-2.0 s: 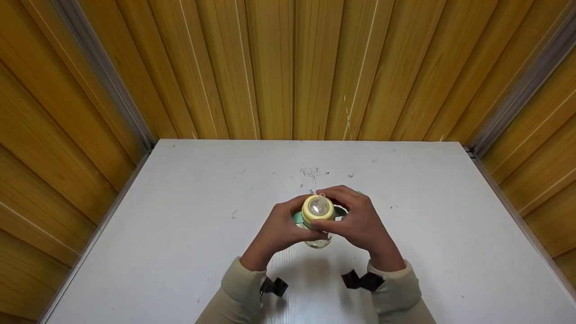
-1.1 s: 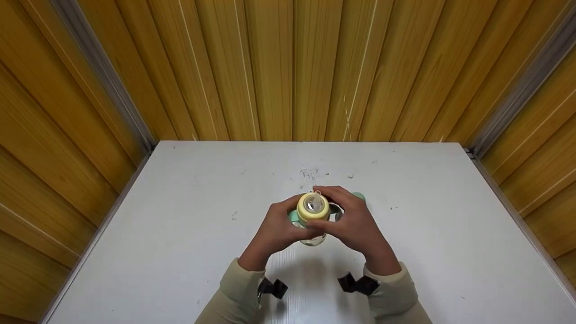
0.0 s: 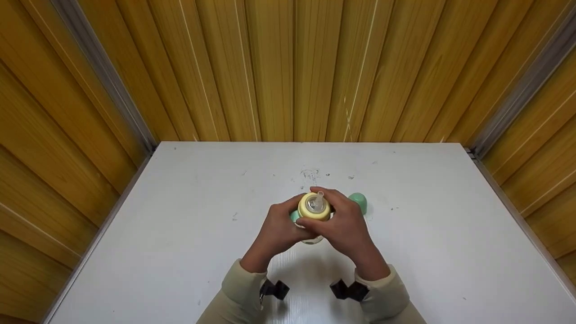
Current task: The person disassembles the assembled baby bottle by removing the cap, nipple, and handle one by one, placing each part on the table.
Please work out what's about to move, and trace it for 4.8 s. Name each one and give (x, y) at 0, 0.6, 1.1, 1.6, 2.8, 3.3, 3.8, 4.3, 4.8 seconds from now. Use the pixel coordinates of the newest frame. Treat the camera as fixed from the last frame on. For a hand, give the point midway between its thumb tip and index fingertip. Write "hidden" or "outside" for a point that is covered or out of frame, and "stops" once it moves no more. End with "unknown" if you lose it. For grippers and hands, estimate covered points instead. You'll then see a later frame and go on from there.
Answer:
baby bottle with yellow nipple ring and green handles: (313, 218) (313, 221) (315, 223) (315, 227) (322, 249) (318, 239) (312, 224) (311, 218) (312, 217)
left hand: (326, 215) (326, 217) (328, 219) (327, 225) (329, 247) (328, 237) (324, 222) (322, 213) (323, 213)
right hand: (308, 208) (308, 211) (311, 215) (313, 220) (323, 236) (321, 227) (320, 216) (311, 208) (308, 208)

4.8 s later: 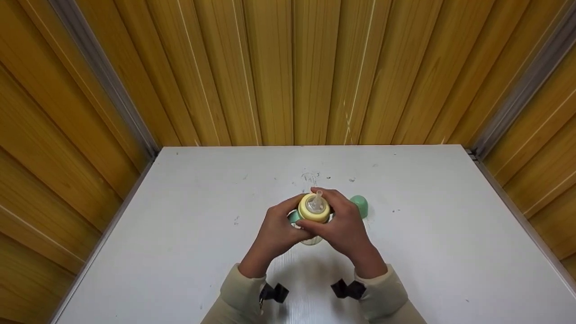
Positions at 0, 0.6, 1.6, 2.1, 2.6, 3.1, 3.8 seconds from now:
baby bottle with yellow nipple ring and green handles: (312, 219) (311, 222) (309, 227) (310, 232) (309, 239) (310, 245) (312, 256)
left hand: (323, 215) (324, 219) (324, 226) (324, 234) (322, 241) (321, 249) (320, 260)
right hand: (308, 210) (305, 212) (305, 219) (310, 223) (309, 228) (312, 234) (316, 243)

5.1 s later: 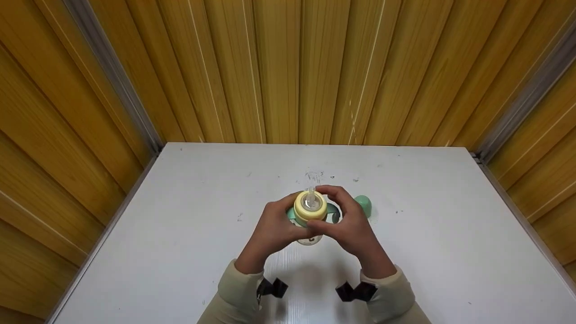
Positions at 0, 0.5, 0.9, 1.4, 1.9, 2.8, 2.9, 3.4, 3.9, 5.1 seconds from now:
baby bottle with yellow nipple ring and green handles: (310, 218) (310, 219) (309, 219) (309, 223) (309, 226) (310, 226) (310, 225) (310, 226) (311, 226) (311, 230)
left hand: (323, 215) (324, 217) (323, 216) (323, 220) (324, 225) (324, 226) (324, 225) (324, 226) (324, 226) (325, 231)
right hand: (316, 209) (314, 210) (314, 211) (315, 216) (317, 219) (320, 216) (320, 216) (319, 220) stops

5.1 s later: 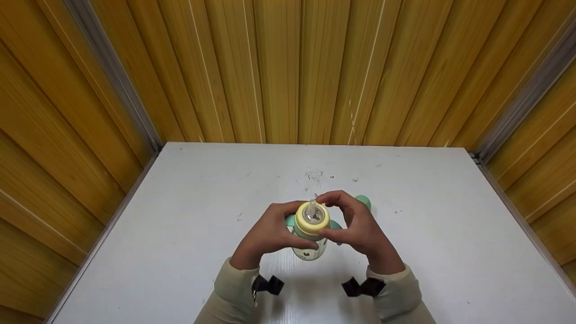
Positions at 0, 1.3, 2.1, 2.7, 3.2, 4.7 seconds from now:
left hand: (324, 230) (323, 224) (322, 217) (324, 218) (323, 223) (325, 229)
right hand: (323, 221) (322, 214) (314, 213) (314, 214) (316, 216) (322, 217)

